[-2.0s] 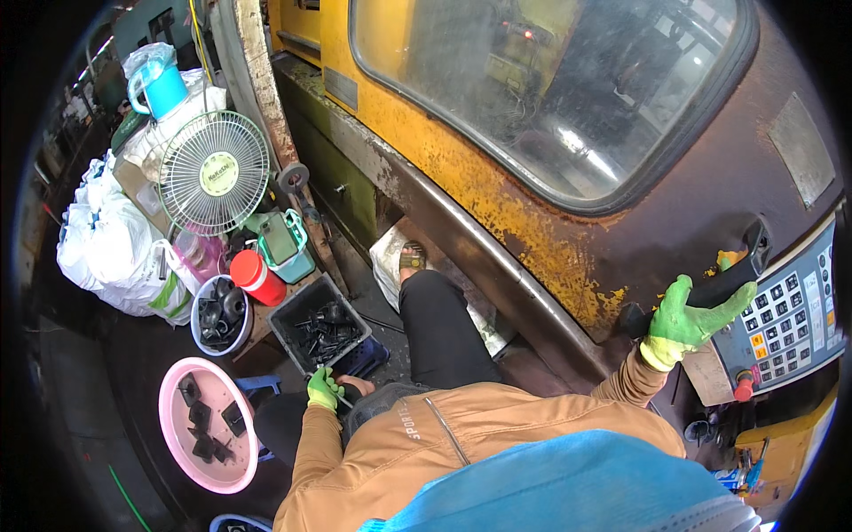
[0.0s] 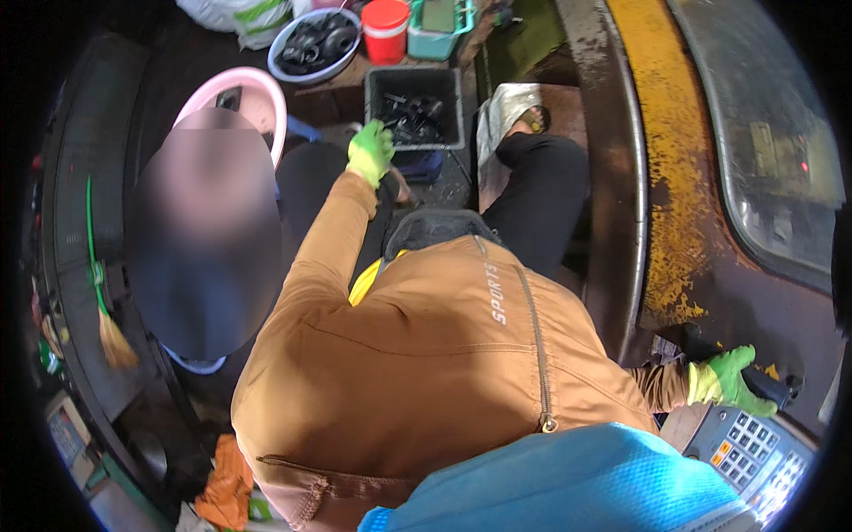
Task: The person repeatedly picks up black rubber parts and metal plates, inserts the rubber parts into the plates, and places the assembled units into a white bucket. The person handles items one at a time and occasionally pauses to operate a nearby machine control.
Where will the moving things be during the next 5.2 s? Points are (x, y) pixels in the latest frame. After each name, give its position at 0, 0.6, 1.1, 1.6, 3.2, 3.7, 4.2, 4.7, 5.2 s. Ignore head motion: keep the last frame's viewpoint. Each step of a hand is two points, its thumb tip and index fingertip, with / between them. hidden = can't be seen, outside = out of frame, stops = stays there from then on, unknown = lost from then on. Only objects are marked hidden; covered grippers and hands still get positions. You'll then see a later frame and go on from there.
bent metal rod: (377, 136) (476, 68) (503, 63) (507, 57) (480, 123) (489, 130) (494, 131) (508, 132) (498, 133)
black square-flanged plastic horn: hidden hidden hidden (430, 98) (401, 111) (414, 106) (415, 109) (423, 114) (430, 110)
left hand: (383, 129)/(388, 127) (435, 25)/(451, 26) (443, 116)/(427, 104) (437, 106)/(425, 82) (410, 107)/(412, 92) (437, 117)/(422, 89) (446, 108)/(443, 90) (456, 115)/(448, 90) (462, 116)/(453, 90)
right hand: (756, 338)/(776, 382) (491, 74)/(480, 66) (502, 76)/(486, 75) (510, 77)/(497, 75) (490, 157)/(489, 128) (503, 165)/(498, 132) (506, 167)/(502, 133) (519, 169)/(520, 138) (514, 172)/(511, 137)

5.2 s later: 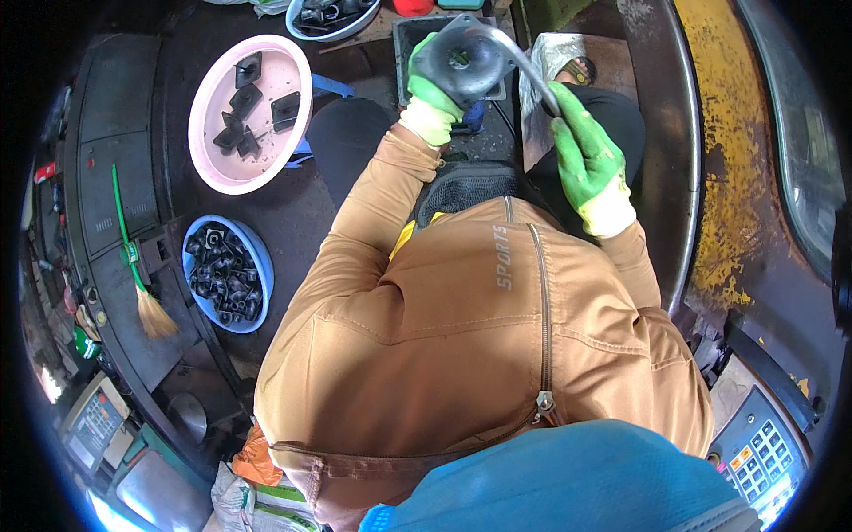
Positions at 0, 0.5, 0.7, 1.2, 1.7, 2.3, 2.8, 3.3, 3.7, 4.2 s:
bent metal rod: (539, 82) (514, 99) (558, 76) (514, 96) (558, 70) (533, 75) (542, 68) (543, 58) (550, 65) (552, 62)
black square-flanged plastic horn: (462, 60) (478, 70) (459, 62) (477, 71) (408, 43) (312, 18) hidden hidden hidden hidden
left hand: (499, 65)/(486, 38) (472, 55)/(477, 38) (471, 54)/(463, 31) (494, 76)/(488, 44) (385, 40)/(406, 30) (320, 16)/(303, 27) (332, 37)/(326, 39) (397, 17)/(388, 16) (344, 22)/(346, 28) (375, 30)/(370, 29)
right hand: (559, 127)/(554, 88) (545, 128)/(532, 94) (575, 126)/(576, 89) (544, 129)/(534, 97) (564, 101)/(562, 79) (544, 101)/(537, 85) (548, 94)/(541, 81) (546, 77)/(534, 70) (552, 84)/(540, 78) (558, 84)/(546, 81)

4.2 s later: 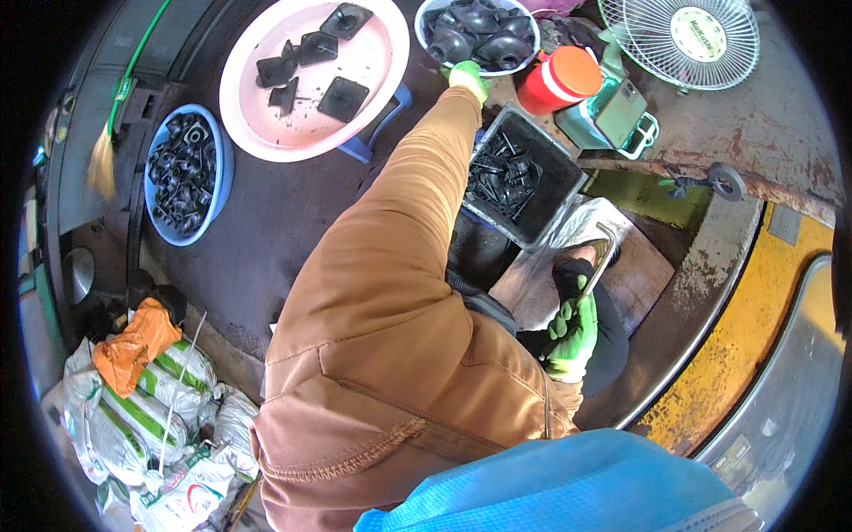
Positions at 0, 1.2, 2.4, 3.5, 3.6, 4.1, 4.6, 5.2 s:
pale bluish-white basin of black parts: (477, 33) (469, 58) (537, 200) (548, 297) stops
black square-flanged plastic horn: hidden hidden (525, 153) (518, 191) (550, 250) (578, 298) (581, 355) (562, 353)
left hand: (484, 81)/(480, 74) (429, 90)/(426, 74) (473, 184)/(475, 182) (506, 209)/(511, 160) (538, 276)/(559, 224) (589, 345)/(613, 293) (585, 389)/(622, 360) (552, 383)/(590, 365)
right hand: (586, 297)/(578, 280) (576, 291)/(575, 273) (576, 233)/(580, 227) (570, 266)/(580, 240) (580, 277)/(580, 250) (569, 310)/(585, 280) (551, 325)/(593, 313) (526, 352)/(561, 304)

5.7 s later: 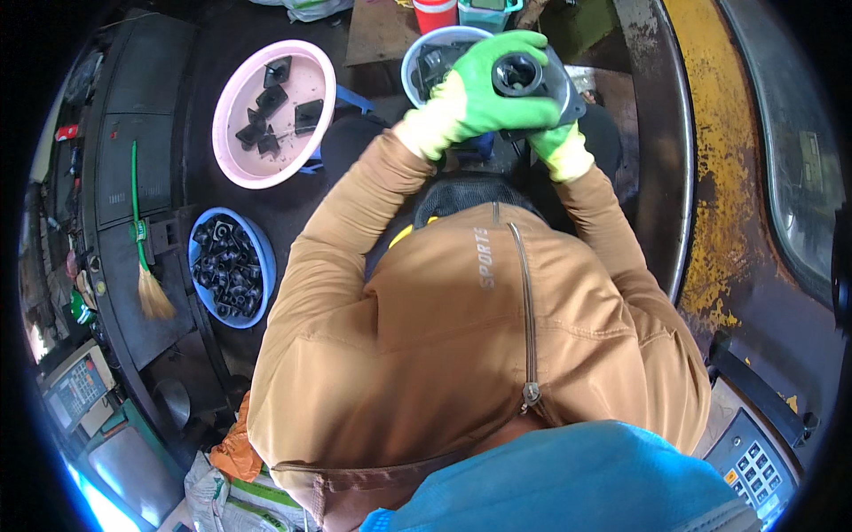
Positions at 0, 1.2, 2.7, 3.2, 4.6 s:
black square-flanged plastic horn: (528, 85) (523, 98) (527, 98) (530, 154) (425, 59)
left hand: (545, 113)/(546, 62) (531, 127)/(554, 82) (541, 117)/(543, 75) (523, 189)/(556, 159) (481, 84)/(484, 61)
right hand: (506, 93)/(522, 52) (504, 121)/(499, 75) (496, 107)/(509, 63) (509, 166)/(489, 131) (527, 98)/(495, 115)

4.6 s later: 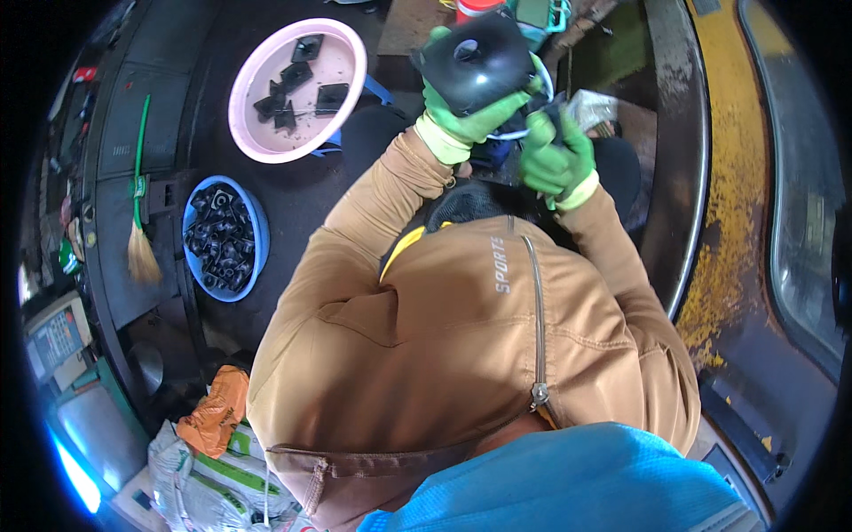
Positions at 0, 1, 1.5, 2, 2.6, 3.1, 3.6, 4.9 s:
dark trimming knife: (555, 117) (533, 140) (601, 111) (625, 109) (627, 111) (635, 136) (616, 128) hidden
black square-flanged plastic horn: (475, 64) (430, 51) (323, 93) (319, 203) hidden hidden hidden hidden
black square-flanged plastic horn: hidden hidden hidden hidden hidden hidden (494, 74) (552, 174)
left hand: (524, 100)/(532, 79) (448, 75)/(388, 19) (339, 91)/(284, 77) (321, 208)/(312, 200) (238, 224)/(231, 224) (329, 107)/(339, 94) (517, 83)/(504, 54) (550, 201)/(575, 163)
right hand: (566, 122)/(534, 133) (519, 87)/(497, 86) (596, 60)/(573, 62) (625, 69)/(606, 71) (626, 75)/(606, 76) (648, 103)/(626, 97) (630, 108)/(608, 98) (535, 200)/(523, 152)

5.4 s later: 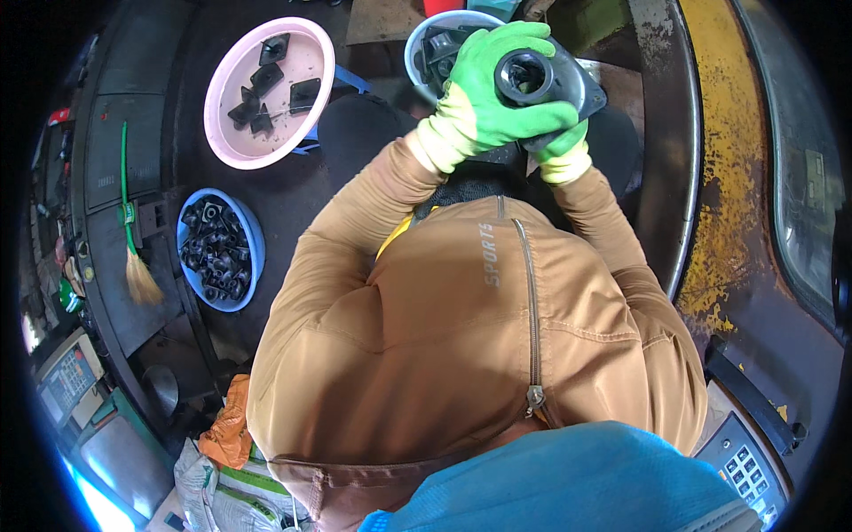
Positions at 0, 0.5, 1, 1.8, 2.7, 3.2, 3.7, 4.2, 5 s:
black square-flanged plastic horn: (539, 85) (529, 94) (519, 137) (526, 91) (533, 75) (528, 100) (523, 158) (544, 84) (518, 141)
left hand: (564, 123)/(550, 53) (551, 118)/(547, 67) (510, 175)/(554, 139) (546, 117)/(549, 65) (523, 109)/(548, 30) (548, 123)/(546, 74) (507, 198)/(553, 166) (564, 111)/(553, 56) (498, 175)/(548, 136)
right hand: (521, 92)/(526, 51) (510, 116)/(520, 60) (500, 147)/(482, 112) (497, 118)/(499, 75) (505, 96)/(520, 45) (500, 118)/(504, 71) (508, 191)/(488, 138) (508, 93)/(527, 50) (498, 145)/(485, 112)

